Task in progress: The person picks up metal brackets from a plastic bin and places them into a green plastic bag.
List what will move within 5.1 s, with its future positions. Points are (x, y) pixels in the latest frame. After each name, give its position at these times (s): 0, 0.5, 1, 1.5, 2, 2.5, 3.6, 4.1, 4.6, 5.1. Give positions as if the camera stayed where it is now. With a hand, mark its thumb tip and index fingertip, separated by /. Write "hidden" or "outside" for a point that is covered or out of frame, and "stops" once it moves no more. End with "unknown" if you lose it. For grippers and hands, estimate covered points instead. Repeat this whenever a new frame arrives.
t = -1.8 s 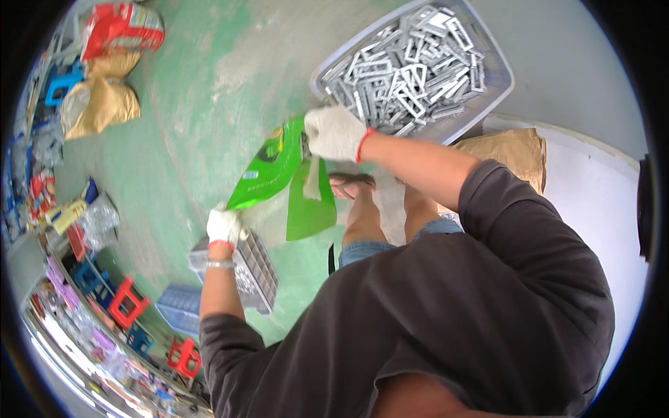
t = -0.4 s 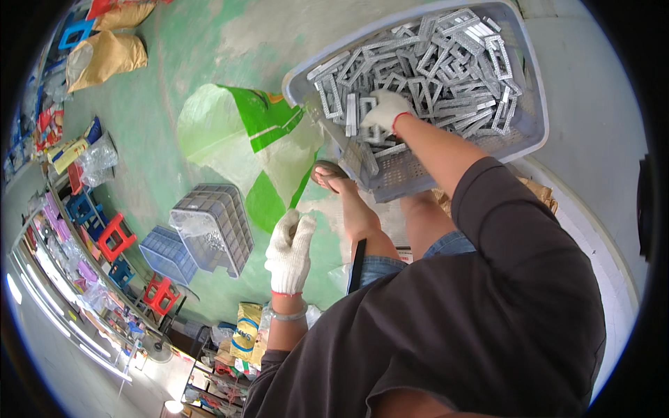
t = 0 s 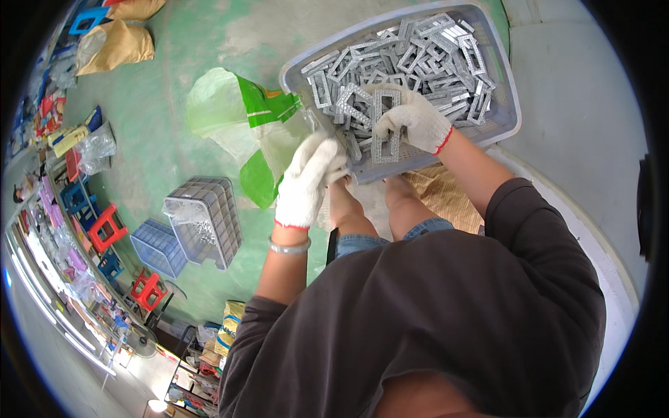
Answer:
green plastic bag: (251, 131) (251, 131) (251, 131) (251, 131) (251, 131) (251, 131) (251, 131) (251, 131) (290, 116) (260, 139)
metal bracket: (355, 107) (369, 131) (401, 121) (300, 175) (279, 262) (281, 242) (223, 140) hidden hidden hidden
metal bracket: (386, 126) (438, 139) (493, 142) (486, 130) (309, 378) (134, 158) (206, 136) hidden hidden hidden
left hand: (320, 145)/(323, 135) (317, 118)/(333, 99) (360, 176)/(272, 79) (282, 235)/(242, 120) (227, 256)/(263, 199) (146, 218)/(230, 192) (212, 144)/(222, 156) (252, 133)/(246, 133) (252, 144)/(251, 145) (224, 164)/(206, 157)
right hand: (390, 122)/(362, 95) (432, 132)/(392, 89) (486, 155)/(458, 69) (514, 114)/outside unknown

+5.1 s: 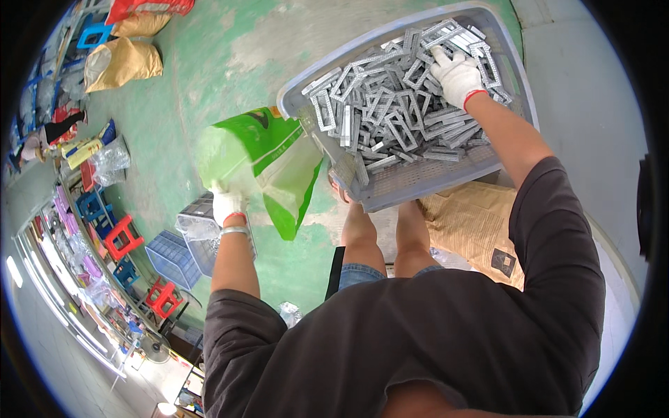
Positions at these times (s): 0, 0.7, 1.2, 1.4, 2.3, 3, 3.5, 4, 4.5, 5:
green plastic bag: (261, 167) outside stops
metal bracket: hidden hidden hidden hidden (235, 337) (77, 314) hidden (166, 399) (200, 185) hidden
metal bracket: hidden hidden (462, 75) (462, 111) (466, 338) (576, 222) (579, 244) (518, 369) (392, 208) (422, 203)
left hand: (232, 186)/(214, 178) (265, 172)/(239, 186) (284, 113)/(295, 119) (287, 139)/(267, 135) (120, 322)/(172, 270) unknown
right hand: (451, 84)/(441, 71) (456, 86)/(443, 68) (456, 83)/(453, 63) (474, 103)/(455, 87) (494, 349)/(401, 290) (612, 213)/(600, 154) (605, 233)/(597, 204) (549, 362)/(508, 391) (389, 196)/(370, 165) (422, 195)/(415, 169)

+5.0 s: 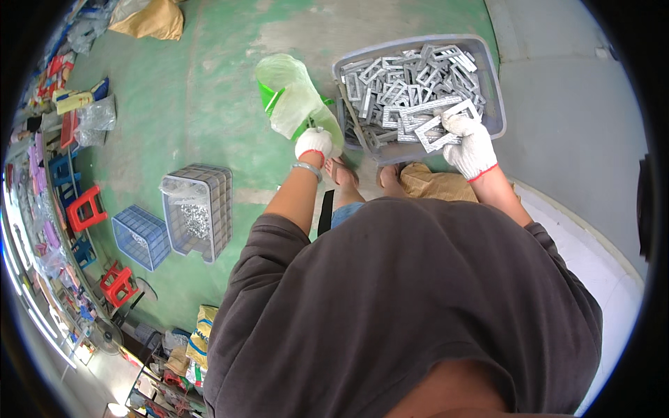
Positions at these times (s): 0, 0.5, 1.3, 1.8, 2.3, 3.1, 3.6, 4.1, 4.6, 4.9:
metal bracket: hidden (366, 111) (328, 106) (298, 117) hidden hidden hidden hidden hidden hidden
metal bracket: hidden hidden hidden hidden (407, 107) (372, 85) (313, 107) hidden hidden hidden
metal bracket: hidden hidden hidden hidden hidden (398, 137) (410, 129) (416, 133) (396, 119) (382, 105)
metal bracket: (446, 125) (427, 123) (414, 123) (432, 127) (432, 123) (435, 120) (442, 121) (442, 126) (423, 109) (434, 95)
left hand: (325, 131)/(316, 133) (310, 107)/(325, 112) (313, 124)/(310, 102) (295, 121)/(297, 117) (326, 90)/(326, 86) (337, 84)/(358, 81) (295, 102)/(324, 123) (316, 88)/(310, 82) (380, 99)/(390, 110) (375, 113)/(375, 96)
right hand: (448, 119)/(443, 105) (434, 119)/(405, 96) (426, 132)/(382, 87) (444, 132)/(411, 98) (438, 119)/(410, 92) (438, 127)/(401, 95) (439, 113)/(418, 97) (444, 117)/(427, 106) (451, 72)/(412, 74) (466, 65)/(426, 57)

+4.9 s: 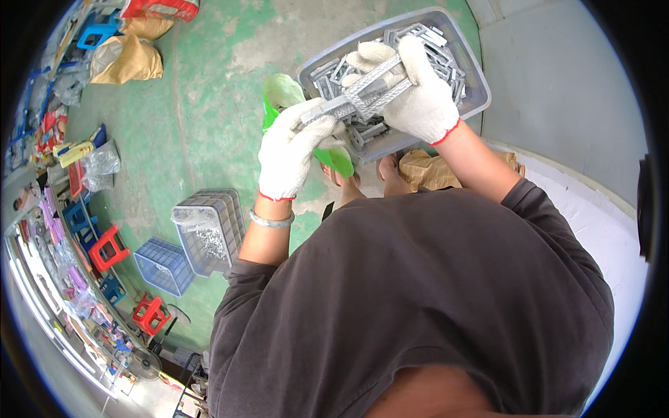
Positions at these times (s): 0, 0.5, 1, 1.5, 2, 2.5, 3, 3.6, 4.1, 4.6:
green plastic bag: (284, 102) (284, 102) (284, 102) (284, 102) (284, 102) (298, 111) (292, 118) (278, 119) (282, 126) (250, 133)
metal bracket: (331, 111) (327, 116) (284, 101) hidden hidden hidden hidden hidden hidden hidden
metal bracket: (380, 86) (379, 80) (371, 102) (343, 92) (342, 96) (344, 102) (345, 133) (277, 162) hidden hidden
left hand: (324, 121)/(324, 103) (304, 132)/(291, 105) (278, 99)/(286, 103) (291, 86)/(334, 101) (310, 107)/(306, 79) (300, 114)/(278, 113) (294, 153)/(296, 164) (277, 173)/(283, 185) (281, 166)/(250, 154) (231, 174)/(243, 176)
right hand: (408, 44)/(361, 49) (405, 36)/(352, 42) (382, 67)/(366, 80) (369, 52)/(332, 66) (353, 109)/(336, 70) (357, 104)/(350, 89) (344, 136)/(345, 124) (286, 175)/(284, 162) (318, 131)/(317, 128) (292, 107)/(294, 107)

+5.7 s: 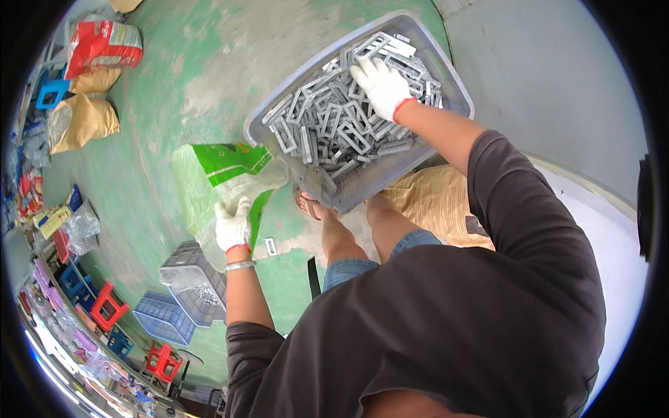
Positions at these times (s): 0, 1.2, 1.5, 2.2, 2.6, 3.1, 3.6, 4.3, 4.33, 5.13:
green plastic bag: (225, 188) (225, 188) (225, 188) (225, 188) (225, 188) (225, 188) (225, 188) (225, 188) (225, 188) (224, 205)
metal bracket: hidden (347, 82) (346, 80) (348, 112) (343, 140) (198, 207) hidden hidden hidden hidden
metal bracket: hidden (367, 85) (370, 88) (377, 95) (377, 109) (361, 140) (304, 187) (293, 186) (294, 186) hidden
left hand: (246, 202)/(220, 204) (335, 91)/(348, 85) (334, 97)/(332, 78) (310, 132)/(316, 106) (358, 180)/(346, 146) (217, 213)/(209, 211) (211, 205)/(245, 194) (288, 224)/(248, 191) (289, 224)/(248, 191) (237, 229)/(227, 220)
right hand: (370, 88)/(357, 70) (371, 93)/(365, 88) (383, 97)/(368, 92) (371, 103)/(350, 72) (373, 123)/(350, 94) (367, 112)/(343, 97) (310, 137)/(280, 138) (305, 100)/(263, 144) (305, 100)/(264, 142) (223, 227)/(248, 201)

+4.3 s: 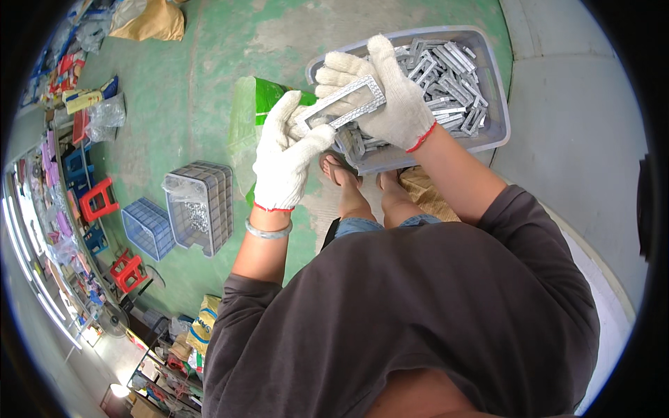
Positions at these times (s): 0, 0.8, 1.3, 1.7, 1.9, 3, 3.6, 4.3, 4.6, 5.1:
green plastic bag: (254, 125) (256, 124) (254, 139) (256, 123) (248, 119) (292, 93) stops
metal bracket: hidden hidden hidden hidden hidden (433, 64) (419, 88) (313, 92) (227, 131) hidden
metal bracket: hidden hidden hidden hidden hidden hidden hidden hidden (465, 80) (464, 62)
left hand: (322, 134)/(299, 98) (260, 151)/(255, 140) (239, 139)/(222, 126) (230, 147)/(211, 150) (216, 142)/(216, 144) (366, 124)/(361, 122) (396, 87)/(398, 74) (298, 116)/(291, 93) (230, 142)/(225, 132) (276, 117)/(258, 113)
right hand: (378, 44)/(330, 65) (251, 139)/(282, 129) (305, 115)/(308, 112) (301, 117)/(300, 116) (286, 110)/(288, 111) (431, 69)/(429, 67) (438, 93)/(429, 68) (459, 104)/(458, 82) (464, 99)/(459, 85) (463, 89)/(464, 80)

